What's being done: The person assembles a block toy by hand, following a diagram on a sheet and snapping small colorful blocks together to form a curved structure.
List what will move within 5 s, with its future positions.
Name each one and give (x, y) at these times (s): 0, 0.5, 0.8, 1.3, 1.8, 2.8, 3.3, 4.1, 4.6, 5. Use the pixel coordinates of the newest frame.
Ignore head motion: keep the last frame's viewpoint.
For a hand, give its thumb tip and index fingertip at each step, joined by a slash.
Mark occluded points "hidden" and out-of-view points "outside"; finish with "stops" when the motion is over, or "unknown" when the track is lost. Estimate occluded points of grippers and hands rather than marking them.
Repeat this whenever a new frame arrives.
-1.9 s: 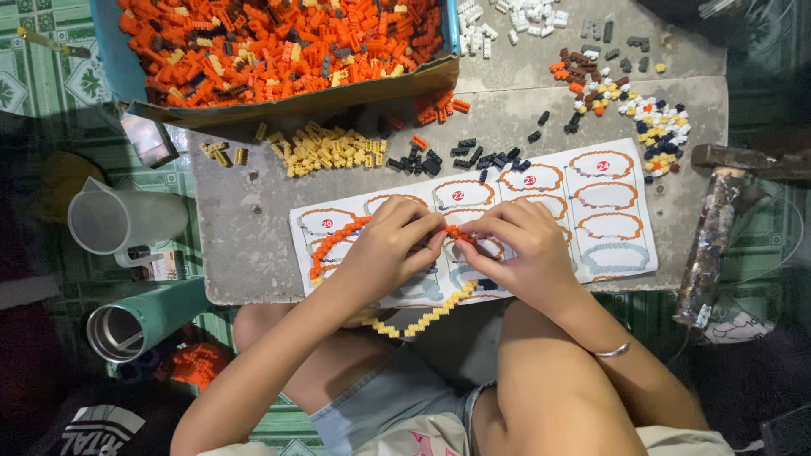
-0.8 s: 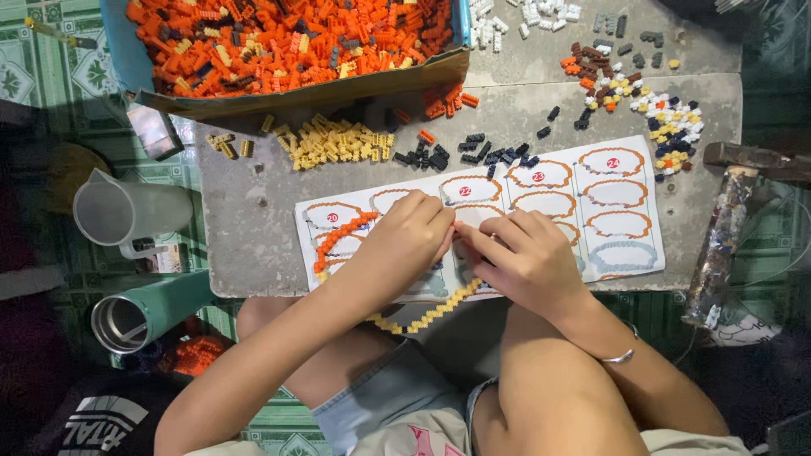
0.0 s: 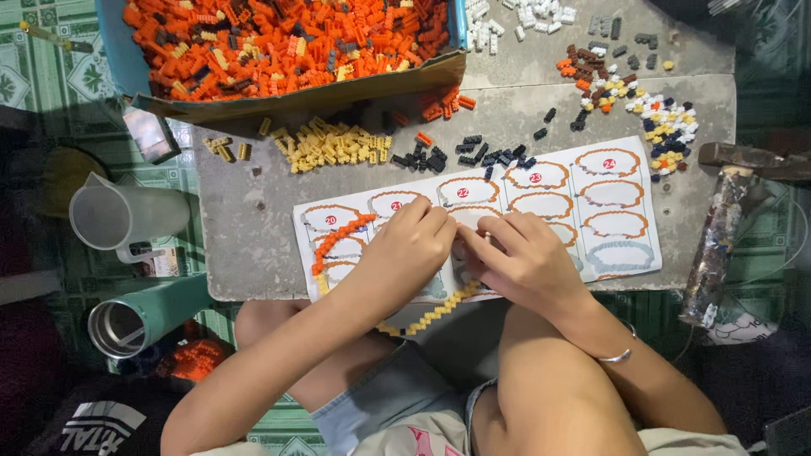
left hand: (439, 235)/(446, 230) (442, 239)/(453, 222) (440, 239)/(452, 226) (415, 243)/(426, 215) (379, 305)/(393, 281) (403, 268)/(426, 233) (401, 272)/(427, 235) (393, 267)/(413, 228) (393, 271)/(412, 230) (404, 274)/(427, 235)
right hand: (475, 244)/(464, 228) (470, 237)/(464, 225) (488, 232)/(482, 221) (479, 242)/(482, 237) (479, 242)/(476, 233) (474, 246)/(472, 229) (476, 245)/(467, 227) (518, 241)/(497, 227) (492, 239)/(483, 233) (476, 248)/(469, 226)

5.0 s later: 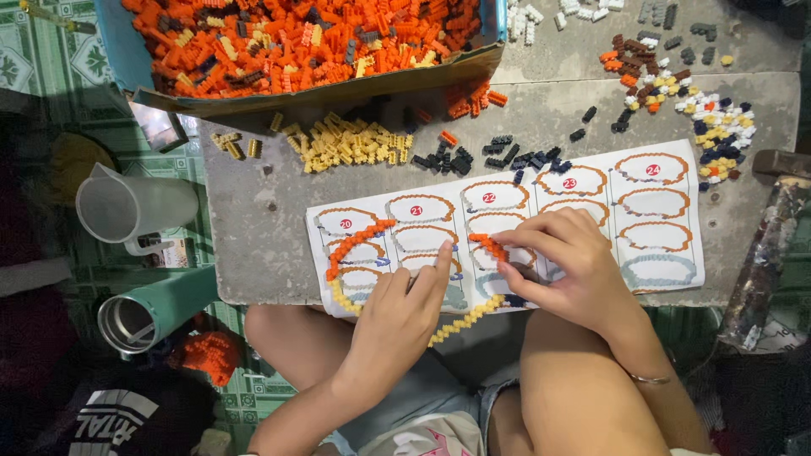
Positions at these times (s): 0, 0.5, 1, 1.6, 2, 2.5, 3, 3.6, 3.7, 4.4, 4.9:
curved orange and yellow block structure: (468, 319) (468, 323) (468, 322) (468, 324) (469, 324) (463, 329) (468, 329) (466, 325) (465, 327) (465, 335) (474, 339)
small orange block: (475, 237) (476, 240) (476, 240) (475, 241) (477, 242) (476, 244) (481, 243) (479, 242) (475, 244) (482, 263) hidden
small orange block: hidden hidden hidden hidden hidden hidden hidden hidden hidden (440, 260) (479, 257)
left hand: (422, 285)/(449, 245) (423, 286)/(454, 245) (426, 285)/(455, 243) (423, 285)/(451, 240) (424, 285)/(450, 241) (424, 205)/(428, 180) (460, 110)/(452, 119) (445, 267)/(450, 252) (443, 274)/(446, 260) (431, 275)/(440, 259) (464, 267)/(477, 256)
right hand: (502, 262)/(495, 238) (501, 261)/(494, 241) (498, 260)/(485, 236) (499, 262)/(486, 238) (499, 261)/(487, 237) (498, 260)/(493, 239) (502, 259)/(499, 242) (489, 256)/(493, 232) (482, 254)/(486, 239) (482, 275)/(486, 254) (489, 270)/(494, 254)

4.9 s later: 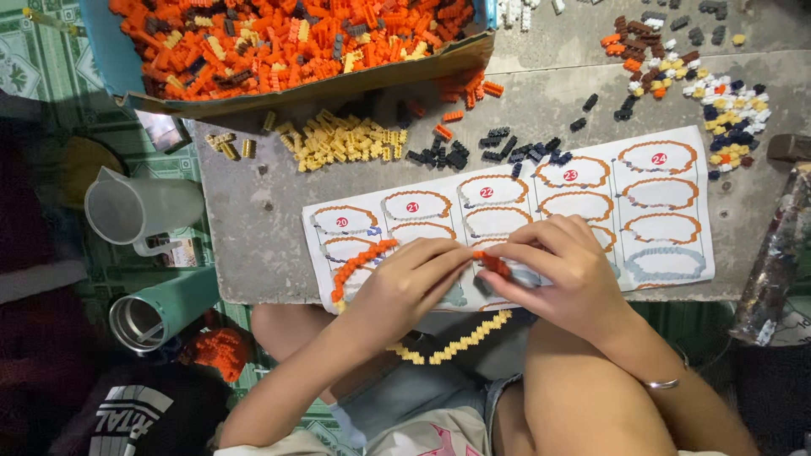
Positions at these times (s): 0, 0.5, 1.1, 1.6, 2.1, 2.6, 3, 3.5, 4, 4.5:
left hand: (460, 266)/(473, 254) (431, 255)/(441, 243) (430, 279)/(442, 266) (460, 264)/(472, 252) (463, 268)/(474, 256) (462, 266)/(474, 256) (461, 265)/(473, 256) (462, 263)/(471, 255) (450, 274)/(469, 245) (365, 274)/(356, 261)

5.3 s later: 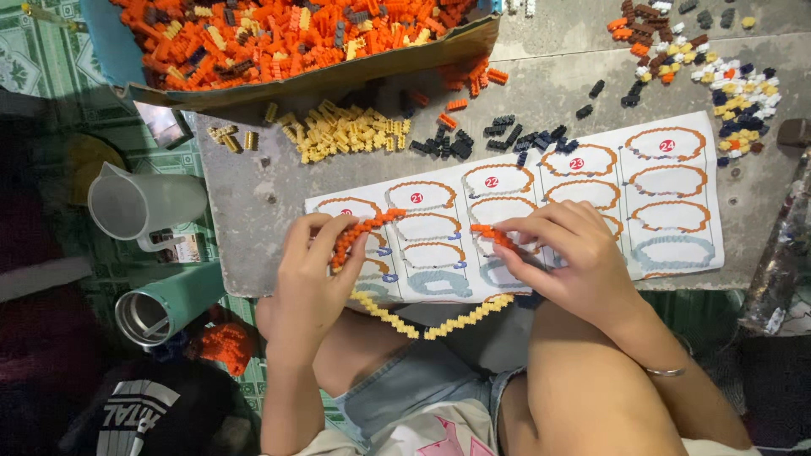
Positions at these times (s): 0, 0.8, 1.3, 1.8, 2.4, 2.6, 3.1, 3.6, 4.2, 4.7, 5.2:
small orange block: (456, 105) (456, 105) (456, 105) (456, 105) (477, 160) (485, 181) (478, 207) (472, 228) (479, 224) (463, 225) hidden
left hand: (361, 236)/(354, 222) (361, 240)/(354, 221) (362, 240)/(355, 221) (390, 228)/(383, 192) (456, 105)/(457, 107) (493, 192)/(488, 181) (450, 251)/(459, 237) (466, 235)/(469, 222) (462, 236)/(474, 221) (448, 229)/(456, 223) (449, 236)/(458, 225)

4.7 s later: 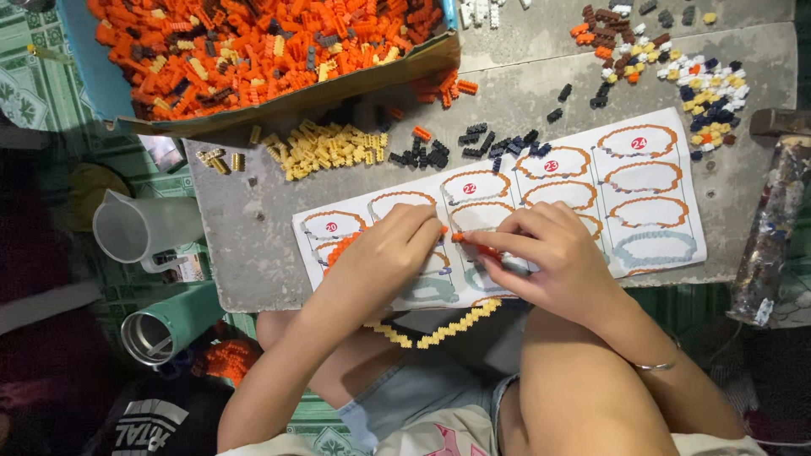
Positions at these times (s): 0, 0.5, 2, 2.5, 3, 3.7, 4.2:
small orange block: (444, 231) hidden (457, 235) stops
left hand: (429, 235)/(436, 228) (430, 241)/(438, 230) (443, 247)/(452, 236) (447, 245)/(457, 236) (447, 248)/(453, 237) stops

